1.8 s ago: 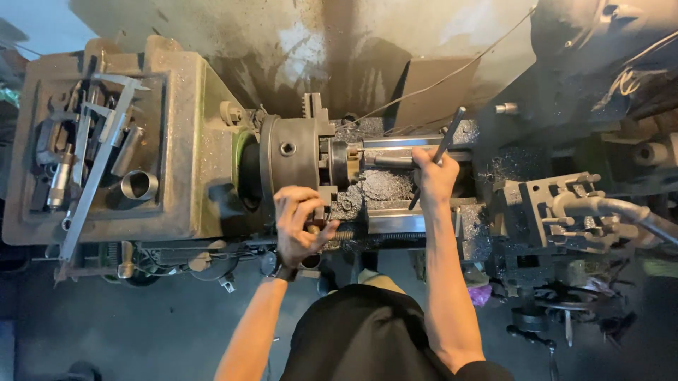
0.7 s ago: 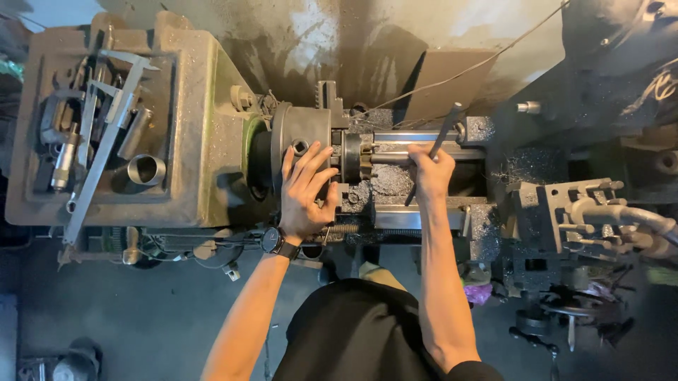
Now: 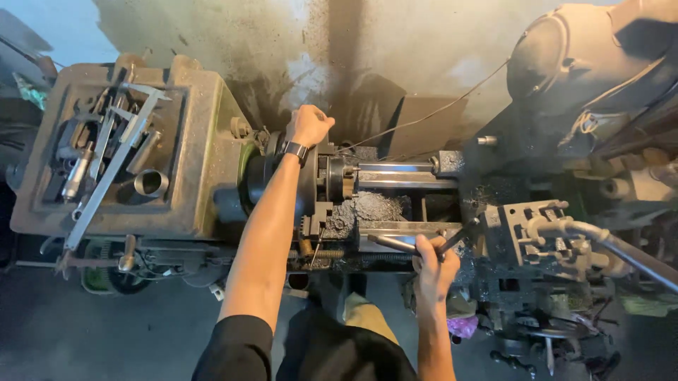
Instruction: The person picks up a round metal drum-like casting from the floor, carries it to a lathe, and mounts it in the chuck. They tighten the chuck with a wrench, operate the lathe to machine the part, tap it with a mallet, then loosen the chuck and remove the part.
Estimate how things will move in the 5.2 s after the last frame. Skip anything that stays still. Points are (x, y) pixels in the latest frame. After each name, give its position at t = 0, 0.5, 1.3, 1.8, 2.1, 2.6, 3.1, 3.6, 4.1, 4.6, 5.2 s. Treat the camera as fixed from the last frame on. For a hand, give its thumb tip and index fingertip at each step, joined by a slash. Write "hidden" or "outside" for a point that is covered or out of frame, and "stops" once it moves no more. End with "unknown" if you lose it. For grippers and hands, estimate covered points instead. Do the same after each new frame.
T-handle chuck wrench: (422, 249) (432, 242) (436, 258) (431, 284) (428, 271) (427, 261) (431, 251) (420, 187) (416, 172) (428, 185) (432, 274)
round metal drum casting: (339, 178) (345, 179) (344, 174) (343, 173) (355, 180) (354, 178) (348, 176) (349, 180) (349, 175) (349, 175) (341, 185)
left hand: (332, 122)/(325, 123) (319, 264)/(315, 253) (330, 115)/(309, 96) (332, 117)/(323, 111) (335, 244)/(324, 225) (335, 253)/(337, 246) (337, 125)/(318, 111) (328, 190)/(322, 192) (330, 197)/(323, 197) (331, 197)/(323, 197) (333, 137)/(313, 135)
right hand: (422, 239)/(425, 254) (432, 234)/(431, 245) (432, 249)/(434, 263) (429, 275)/(426, 290) (427, 261)/(429, 275) (423, 251)/(425, 264) (429, 242)/(430, 255) (412, 176)/(417, 187) (414, 161)/(417, 168) (428, 175)/(433, 189) (428, 262)/(430, 278)

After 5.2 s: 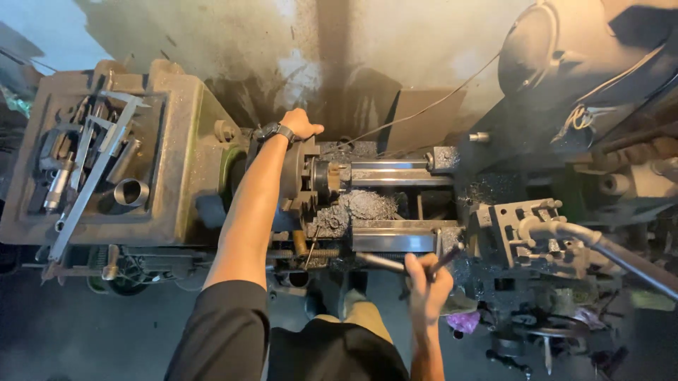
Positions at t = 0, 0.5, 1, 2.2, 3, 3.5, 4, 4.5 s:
T-handle chuck wrench: (415, 270) (415, 281) (403, 282) (412, 299) (406, 278) (412, 259) (290, 177) (260, 133)
round lathe chuck: (286, 178) (288, 176) (283, 179) (284, 172) (289, 180) (280, 184) (262, 190) (262, 190)
round metal drum casting: (332, 178) (338, 174) (335, 177) (333, 174) (334, 180) (330, 178) (321, 180) (312, 182)
left hand: (321, 129)/(302, 127) (314, 157)/(307, 148) (315, 284)/(309, 273) (323, 137)/(307, 121) (316, 247)/(319, 244) (319, 227)/(313, 216) (294, 270)/(291, 256) (223, 155)/(227, 152)
right hand: (411, 258)/(414, 275) (411, 270)/(413, 286) (398, 273)/(402, 286) (407, 289)/(410, 304) (401, 268)/(403, 281) (402, 254)/(405, 264) (295, 188)/(282, 175) (283, 143)/(295, 115)

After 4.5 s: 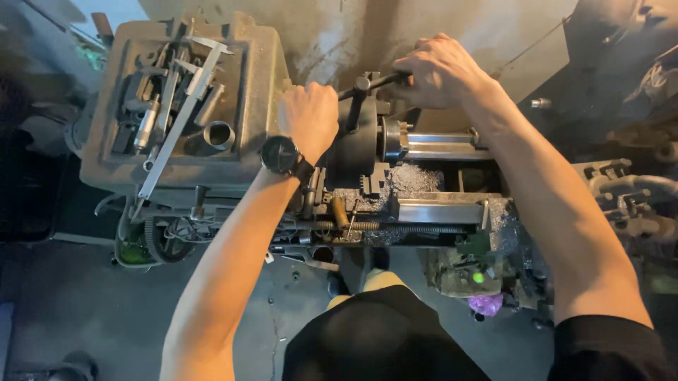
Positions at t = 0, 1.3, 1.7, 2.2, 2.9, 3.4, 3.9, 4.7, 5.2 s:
T-handle chuck wrench: (362, 89) (363, 95) (275, 182) (343, 99) (368, 103) (369, 107) (388, 111) hidden hidden
round metal drum casting: (394, 140) (394, 140) (398, 141) (403, 142) (412, 150) (412, 150) (412, 150) (412, 150) (404, 153)
left hand: (322, 110)/(325, 107) (346, 125)/(332, 124) (286, 195)/(271, 193) (357, 117)/(341, 112) (346, 111)/(348, 97) (344, 93)/(342, 79) (389, 125)/(383, 99) (378, 238)/(374, 243) (329, 276)/(328, 274)
right hand: (387, 99)/(398, 73) (412, 28)/(402, 44) (358, 79)/(364, 73) (374, 179)/(379, 164) (446, 90)/(467, 52) (412, 107)/(443, 114) (501, 101)/(512, 89) (507, 213)/(505, 208) (379, 90)/(384, 86)

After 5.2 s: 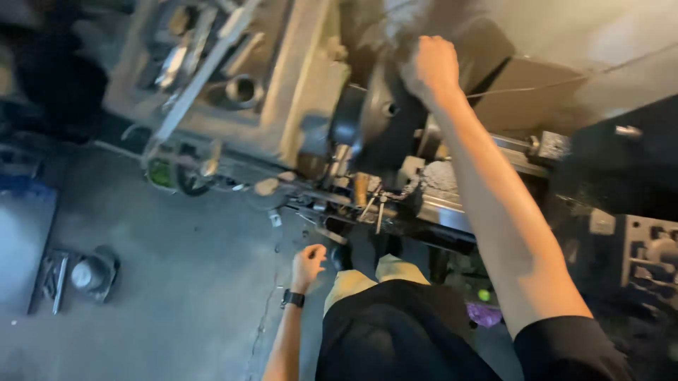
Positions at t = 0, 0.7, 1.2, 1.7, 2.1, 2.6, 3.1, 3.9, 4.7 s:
left hand: (324, 251)/(325, 248) (286, 209)/(297, 209) (276, 208)/(287, 207) (360, 243)/(372, 253) (395, 255)/(400, 264) (395, 258)/(399, 265) (390, 256)/(394, 263) (400, 243)/(397, 239) (390, 149)/(385, 140)
right hand: (416, 59)/(424, 55) (363, 245)/(367, 225) (405, 290)/(406, 275) (413, 283)/(413, 268) (419, 283)/(420, 268) (418, 279)/(418, 265) (420, 276)/(422, 262) (428, 272)/(428, 259) (437, 239)/(435, 234)

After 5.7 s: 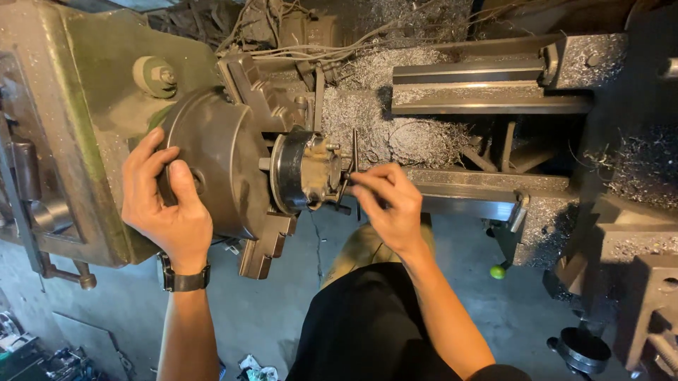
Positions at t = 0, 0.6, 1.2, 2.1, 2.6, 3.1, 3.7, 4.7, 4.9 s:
round lathe chuck: (217, 167) (211, 169) (208, 170) (194, 208) (249, 155) (208, 197) stops
round metal drum casting: (305, 171) (303, 174) (298, 175) (278, 205) (328, 147) (291, 190) (302, 188) stops
square tool post with long handle: (651, 302) (651, 302) (651, 302) (651, 302) (651, 302) (651, 302) (651, 302) outside outside
left hand: (177, 159)/(176, 155) (172, 162)/(171, 158) (170, 163)/(170, 159) (148, 186)/(143, 178) (188, 88)/(190, 99) (192, 228)/(174, 214) (357, 251)/(349, 233) (532, 339)/(524, 318) (516, 325)/(508, 304)
right hand: (355, 188)/(355, 173) (352, 180)/(348, 167) (339, 198)/(339, 168) (375, 240)/(374, 234) (374, 320)/(372, 312) (347, 336)/(345, 328) outside outside outside

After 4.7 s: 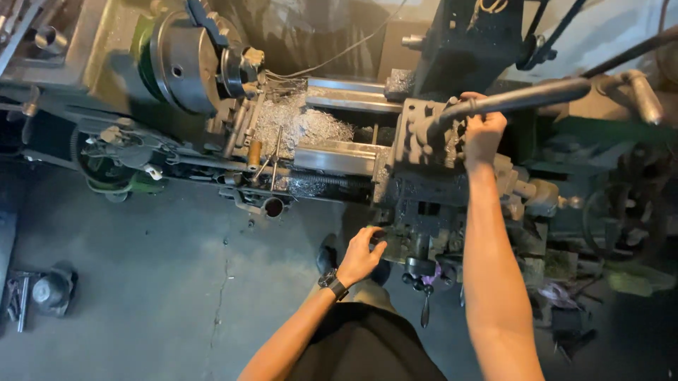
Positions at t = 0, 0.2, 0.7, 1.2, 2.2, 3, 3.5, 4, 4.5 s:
round lathe chuck: (186, 66) (186, 66) (186, 66) (186, 66) (186, 66) (186, 66) (216, 71) (180, 70) (180, 70)
round metal drum casting: (240, 70) (240, 70) (240, 70) (240, 70) (240, 70) (240, 70) (260, 81) (229, 74) (229, 74)
square tool post with long handle: (434, 134) (424, 122) (430, 137) (428, 134) (448, 141) (397, 130) stops
left hand: (383, 242)/(379, 228) (377, 244)/(372, 232) (405, 190)/(383, 160) (418, 181)/(392, 147) (438, 192)/(412, 159) (203, 220)/(210, 221) (185, 187)/(199, 190) (186, 183)/(198, 182) (218, 197)/(228, 197)
right hand: (466, 105)/(461, 97) (462, 140)/(468, 139) (455, 169)/(459, 160) (561, 84)/(582, 69) (517, 162)/(559, 158) (179, 48)/(172, 8) (204, 24)/outside (204, 199)/(207, 185) (237, 195)/(243, 185)

